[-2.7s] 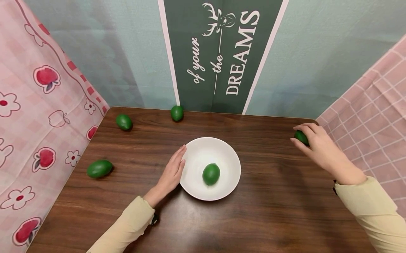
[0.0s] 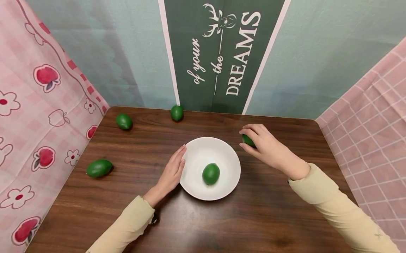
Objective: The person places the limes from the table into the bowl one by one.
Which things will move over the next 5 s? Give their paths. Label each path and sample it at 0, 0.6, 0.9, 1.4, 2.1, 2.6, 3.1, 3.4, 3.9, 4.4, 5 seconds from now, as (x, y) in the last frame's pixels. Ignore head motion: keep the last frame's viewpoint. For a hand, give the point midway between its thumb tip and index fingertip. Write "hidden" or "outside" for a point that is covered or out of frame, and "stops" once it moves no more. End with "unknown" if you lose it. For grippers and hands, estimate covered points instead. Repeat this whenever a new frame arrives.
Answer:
green lime: (249, 140) (239, 146) (234, 150) (228, 155) (224, 157) (195, 166) stops
right hand: (245, 140) (235, 145) (231, 149) (225, 156) (222, 159) (225, 156) (230, 156) stops

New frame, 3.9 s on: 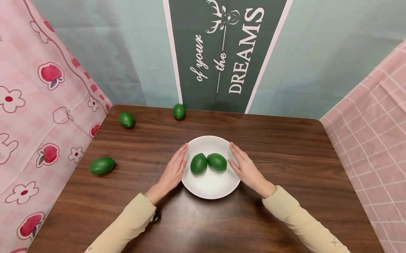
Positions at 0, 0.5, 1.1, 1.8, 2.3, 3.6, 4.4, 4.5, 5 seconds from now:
left hand: (191, 154) (191, 153) (180, 151) (166, 153) (158, 154) (136, 153) (124, 152) (123, 152) (118, 155)

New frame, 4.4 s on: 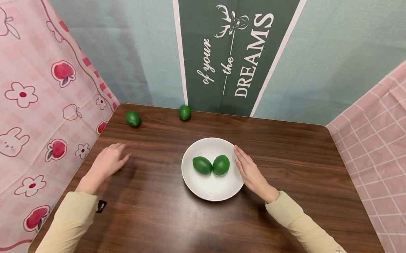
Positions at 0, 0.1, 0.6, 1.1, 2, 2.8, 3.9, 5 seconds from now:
green lime: (108, 162) (108, 162) (108, 162) (108, 162) (110, 162) (111, 161) (115, 156) (126, 151)
left hand: (130, 151) (128, 151) (123, 153) (119, 157) (117, 161) (117, 160) (121, 153) (133, 150)

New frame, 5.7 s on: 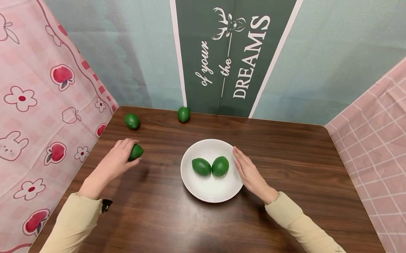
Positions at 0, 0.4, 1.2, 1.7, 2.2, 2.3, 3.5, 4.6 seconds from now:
green lime: (133, 153) (139, 152) (154, 152) (164, 151) (175, 153) (178, 154) (199, 165) (211, 182)
left hand: (141, 151) (147, 151) (162, 151) (173, 150) (184, 152) (186, 152) (207, 165) (215, 180)

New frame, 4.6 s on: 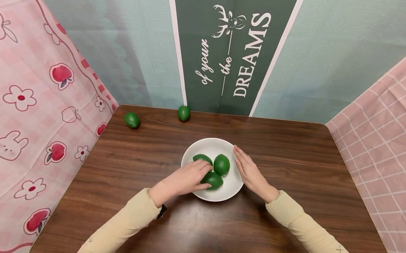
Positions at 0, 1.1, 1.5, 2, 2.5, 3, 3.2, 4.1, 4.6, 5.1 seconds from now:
left hand: (215, 179) (200, 163) (191, 162) (183, 160) (179, 156) (172, 150) (168, 146) (161, 136) (156, 130) (152, 124)

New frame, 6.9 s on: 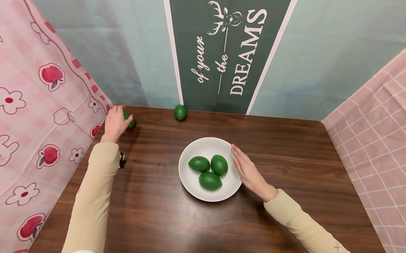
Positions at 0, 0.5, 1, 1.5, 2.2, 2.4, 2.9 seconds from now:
left hand: (129, 111) (128, 111) (127, 113) (127, 115) (130, 114) (131, 115) (133, 119)

